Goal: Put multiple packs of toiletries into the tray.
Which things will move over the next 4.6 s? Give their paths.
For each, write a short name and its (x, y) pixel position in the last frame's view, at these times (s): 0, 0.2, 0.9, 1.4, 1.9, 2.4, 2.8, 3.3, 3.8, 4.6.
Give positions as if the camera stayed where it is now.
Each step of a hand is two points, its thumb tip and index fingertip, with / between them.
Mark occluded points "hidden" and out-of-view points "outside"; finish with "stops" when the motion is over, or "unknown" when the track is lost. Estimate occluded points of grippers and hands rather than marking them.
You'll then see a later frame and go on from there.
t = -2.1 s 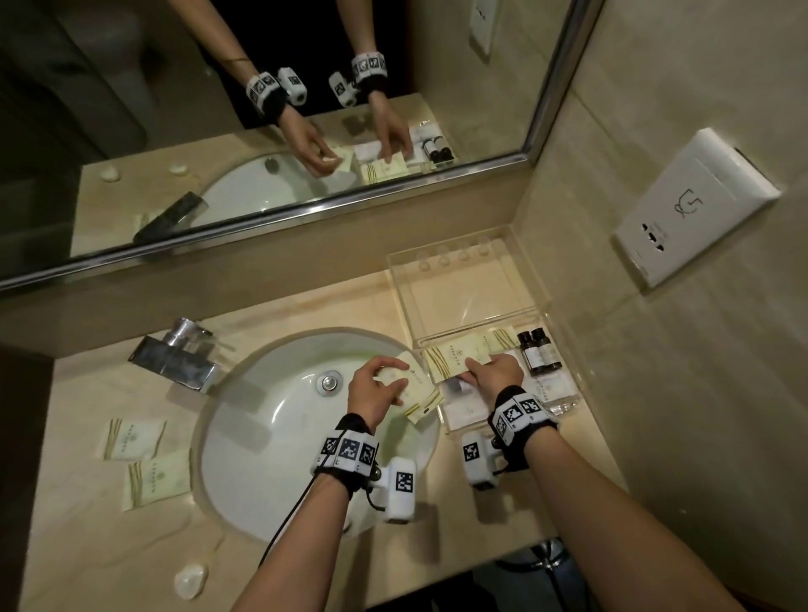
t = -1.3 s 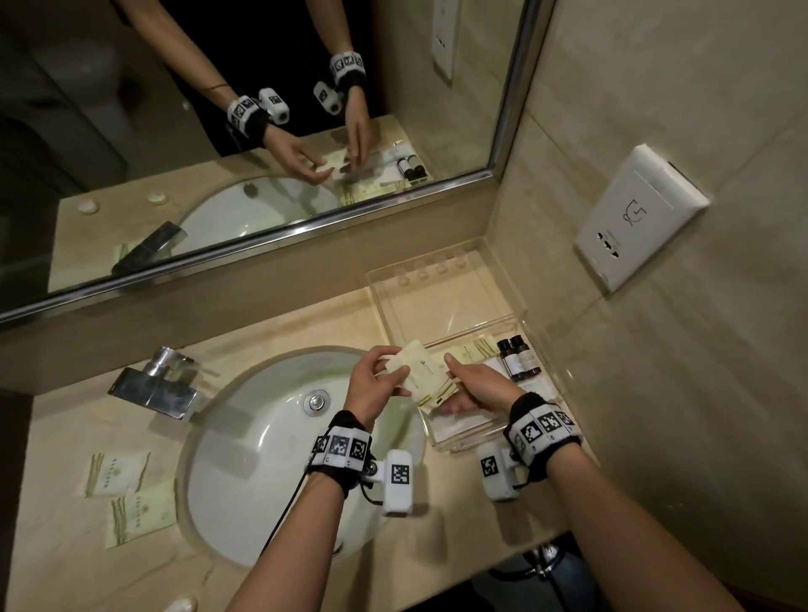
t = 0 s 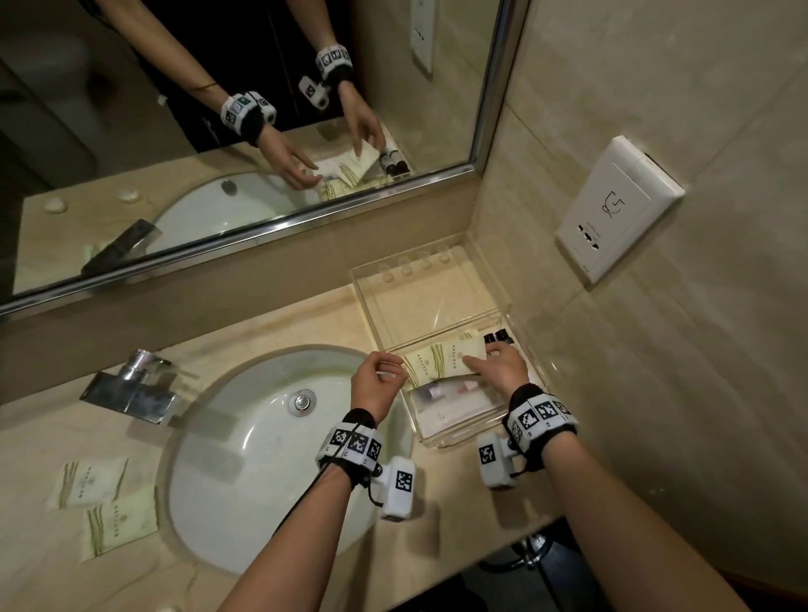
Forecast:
pale yellow toiletry packet: (448, 358) (434, 362) (428, 364) stops
yellow-green striped packet: (120, 522) (120, 522) (120, 522) (120, 522) (120, 522) (120, 522) (120, 522) (111, 514) (195, 472) (453, 390)
cream striped packet: (90, 482) (90, 482) (90, 482) (90, 482) (90, 482) (90, 482) (90, 482) (83, 489) (148, 472) (349, 408)
left hand: (404, 377)/(400, 365) (406, 377)/(402, 366) (406, 390)/(409, 372) (341, 424)/(338, 416) (146, 610)/(143, 605) (29, 599)/(27, 596) (54, 519)/(54, 478) (78, 507)/(64, 482) (129, 497)/(124, 486) (356, 421)/(342, 419)
right hand: (467, 360)/(480, 350) (450, 361)/(459, 352) (444, 362)/(454, 359) (403, 377)/(405, 370) (225, 492)/(225, 481) (114, 528)/(119, 514) (109, 529)/(115, 489) (125, 522)/(129, 500) (201, 477)/(214, 459) (464, 384)/(479, 366)

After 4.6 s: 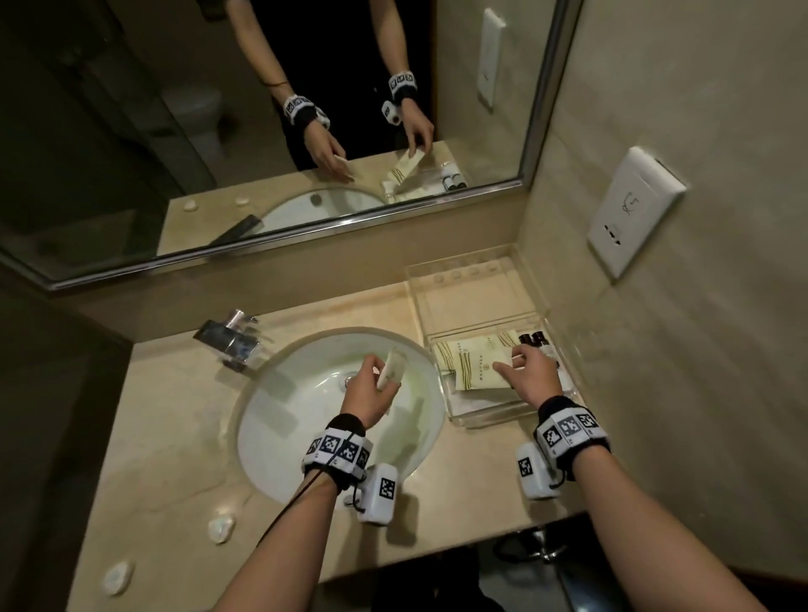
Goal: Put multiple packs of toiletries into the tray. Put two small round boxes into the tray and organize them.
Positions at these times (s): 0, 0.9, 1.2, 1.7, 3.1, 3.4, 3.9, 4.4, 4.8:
yellow-green striped packet: (484, 368) (472, 388) (472, 388) (472, 388) hidden hidden hidden hidden hidden
cream striped packet: (391, 370) (445, 375) (455, 373) (494, 371) (476, 390) stops
left hand: (396, 379)/(384, 375) (443, 397)/(428, 368) (455, 371)/(448, 369) (461, 375)/(457, 364) (448, 374)/(452, 355) (467, 383)/(458, 369) (449, 385)/(447, 371) (320, 424)/(317, 417) (192, 539)/(181, 531)
right hand: (494, 365)/(511, 355) (457, 357)/(458, 370) (476, 347)/(468, 346) (511, 367)/(515, 363) (486, 358)/(488, 352) (488, 368)/(500, 363) (489, 356)/(497, 354) (353, 379)/(361, 374) (230, 489)/(234, 478)

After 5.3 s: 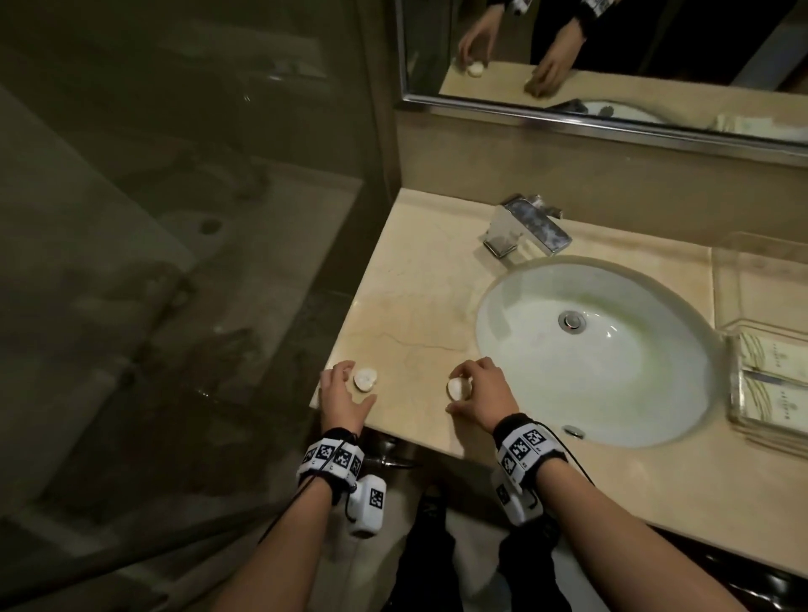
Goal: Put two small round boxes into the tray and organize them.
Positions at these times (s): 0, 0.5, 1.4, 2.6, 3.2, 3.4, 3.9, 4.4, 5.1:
small round white box: (458, 389) (490, 367) outside outside outside outside outside stops
small round white box: (365, 379) (404, 366) outside outside outside outside stops
left hand: (374, 403)/(359, 370) (413, 380)/(405, 360) outside outside outside outside outside outside outside
right hand: (447, 410)/(454, 380) (476, 384)/(483, 362) outside outside outside outside outside outside outside

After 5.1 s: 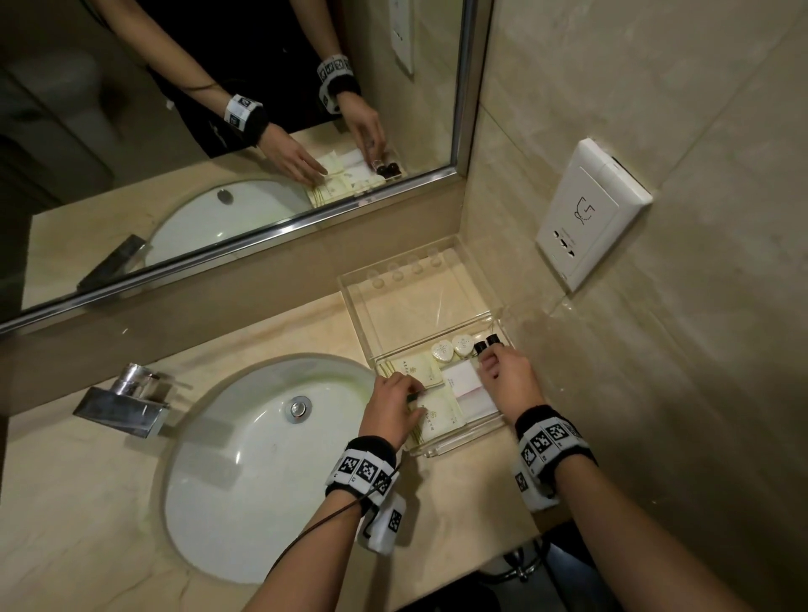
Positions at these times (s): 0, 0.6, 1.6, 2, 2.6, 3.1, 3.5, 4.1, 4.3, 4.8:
left hand: (425, 407)/(421, 391) (411, 395)/(407, 374) (453, 428)/(445, 398) (455, 417)/(445, 391) (473, 383)/(484, 362) (481, 391)/(486, 360) (463, 379)/(470, 354) (415, 389)/(417, 371) (420, 390)/(419, 372) (443, 434)/(440, 401)
right hand: (482, 373)/(482, 364) (436, 377)/(449, 377) (482, 410)/(477, 396) (490, 379)/(496, 364) (506, 375)/(508, 354) (514, 385)/(510, 354) (499, 374)/(496, 352) (457, 383)/(452, 373) (462, 380)/(458, 372) (476, 417)/(472, 401)

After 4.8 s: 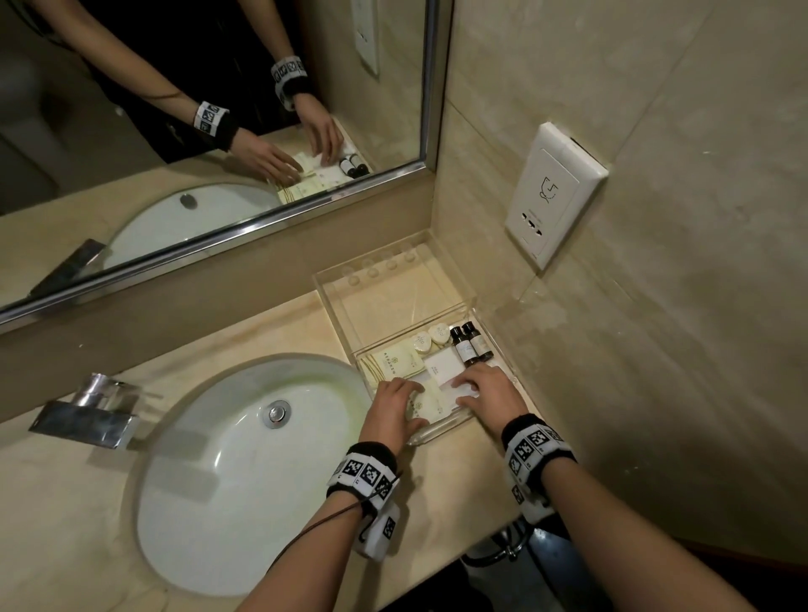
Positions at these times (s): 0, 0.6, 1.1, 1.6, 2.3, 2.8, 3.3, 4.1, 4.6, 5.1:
pale yellow toiletry packet: (390, 362) (401, 358) (402, 355) (403, 350) (389, 353) stops
left hand: (427, 421)/(423, 389) (399, 388)/(392, 372) (396, 386)/(389, 362) (397, 383)/(393, 362) (416, 346)/(424, 343) (424, 347)/(426, 345) (462, 361)/(460, 335) (471, 360)/(463, 335) (432, 375)/(424, 362) (441, 421)/(434, 388)
right hand: (458, 403)/(453, 387) (413, 365)/(426, 363) (417, 365)/(425, 363) (426, 347)/(435, 341) (440, 345)/(447, 328) (440, 341)/(448, 327) (474, 352)/(477, 333) (495, 367)/(485, 339) (468, 373)/(462, 357) (456, 384)/(455, 378)

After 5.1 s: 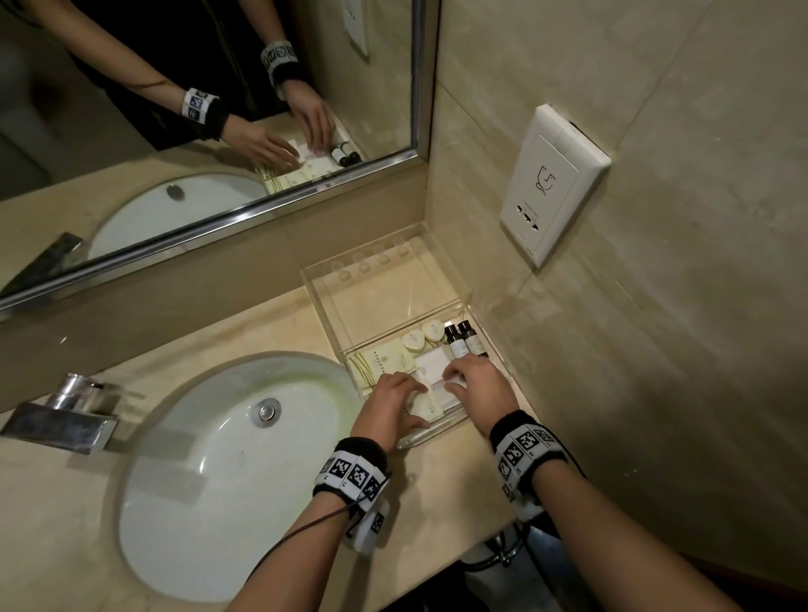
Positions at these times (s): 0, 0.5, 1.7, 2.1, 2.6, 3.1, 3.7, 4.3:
cream striped packet: (423, 404) (414, 408) (403, 410) stops
clear plastic tray: (428, 377) (428, 377) (428, 377) (428, 377) (428, 376) (427, 371) (405, 328) (394, 305)
left hand: (432, 424)/(425, 389) (417, 430)/(405, 393) (379, 391)/(374, 370) (373, 428)/(360, 429) (383, 439)/(376, 431) (378, 431)/(373, 421) (358, 396)/(353, 385) (369, 388)/(367, 373)
right hand: (448, 385)/(448, 378) (426, 415)/(425, 390) (406, 374)/(392, 355) (478, 399)/(486, 396) (478, 403)/(486, 397) (479, 393)/(487, 389) (451, 353)/(457, 347) (446, 338)/(449, 336)

